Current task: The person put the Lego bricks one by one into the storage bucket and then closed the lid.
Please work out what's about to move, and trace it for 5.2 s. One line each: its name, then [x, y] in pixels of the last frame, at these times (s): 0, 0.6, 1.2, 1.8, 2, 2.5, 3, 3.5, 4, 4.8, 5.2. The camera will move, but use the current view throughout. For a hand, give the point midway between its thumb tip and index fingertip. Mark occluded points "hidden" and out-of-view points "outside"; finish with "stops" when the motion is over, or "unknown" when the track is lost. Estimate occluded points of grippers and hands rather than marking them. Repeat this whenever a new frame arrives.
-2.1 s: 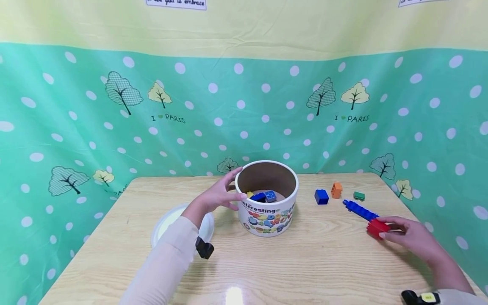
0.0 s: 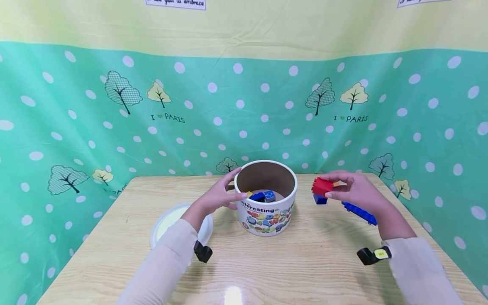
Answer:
red Lego brick: [323, 187] [306, 169] [291, 160] [276, 159] [272, 159] [258, 191] stops
right hand: [321, 187] [305, 170] [290, 160] [275, 160] [273, 159] [263, 158] [274, 160] [285, 166] [297, 168] [317, 180] [322, 185]

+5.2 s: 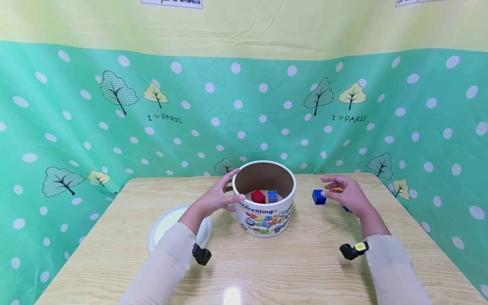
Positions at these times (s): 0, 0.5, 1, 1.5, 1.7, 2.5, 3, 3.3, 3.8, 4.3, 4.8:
dark blue square Lego brick: [319, 197] [319, 197] [318, 196] [318, 196] [317, 197] [316, 200] [314, 199] [312, 195] [312, 188] [311, 178] [306, 171]
right hand: [321, 186] [321, 191] [318, 194] [315, 196] [314, 196] [314, 200] [312, 198] [310, 195] [310, 187] [309, 177] [304, 170]

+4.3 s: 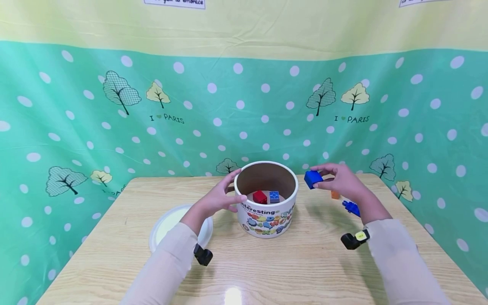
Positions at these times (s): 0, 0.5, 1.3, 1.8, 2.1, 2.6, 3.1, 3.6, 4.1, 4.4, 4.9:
dark blue square Lego brick: [313, 179] [308, 172] [294, 165] [286, 162] [281, 163] [273, 164] [269, 166] [265, 195] stops
right hand: [311, 178] [306, 170] [291, 164] [283, 161] [277, 161] [269, 162] [266, 163] [269, 161] [278, 163] [282, 166] [298, 171]

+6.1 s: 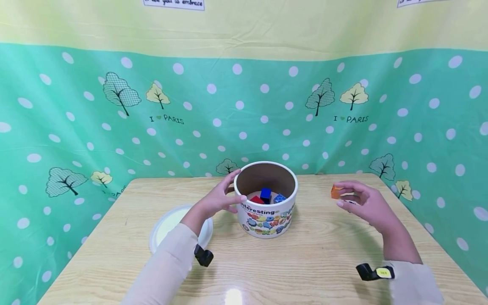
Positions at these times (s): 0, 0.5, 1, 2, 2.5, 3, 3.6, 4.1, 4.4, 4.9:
long flat blue Lego piece: [377, 219] [377, 219] [377, 219] [359, 211] [353, 210] [353, 213] [354, 214] [351, 212] [350, 207] [342, 194]
right hand: [337, 194] [354, 195] [368, 199] [370, 215] [363, 215] [366, 218] [367, 220] [364, 220] [362, 214] [356, 199]

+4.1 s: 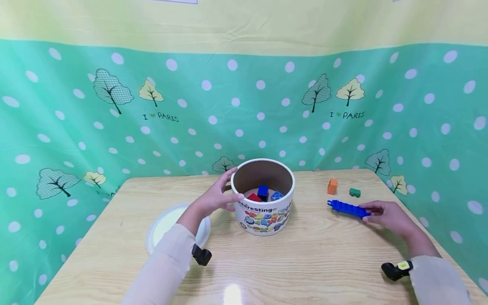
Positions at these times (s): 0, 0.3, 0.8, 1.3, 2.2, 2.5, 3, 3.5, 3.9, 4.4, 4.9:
long flat blue Lego piece: [348, 208] [347, 204] [340, 192] [333, 177] [315, 162] [306, 161] [295, 160] [282, 160] [270, 163] [259, 184] [266, 198]
right hand: [361, 216] [358, 210] [353, 195] [347, 181] [328, 163] [320, 161] [307, 158] [293, 159] [280, 159] [265, 165] [279, 160]

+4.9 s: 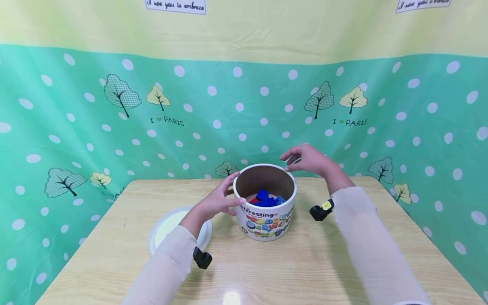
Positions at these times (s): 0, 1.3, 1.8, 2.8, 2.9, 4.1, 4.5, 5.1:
orange Lego brick: [334, 193] [334, 193] [334, 193] [335, 192] [334, 192] [321, 188] [315, 184] [308, 175]
right hand: [281, 165] [327, 182] [339, 188] [335, 193] [334, 194] [319, 187] [312, 182] [305, 174]

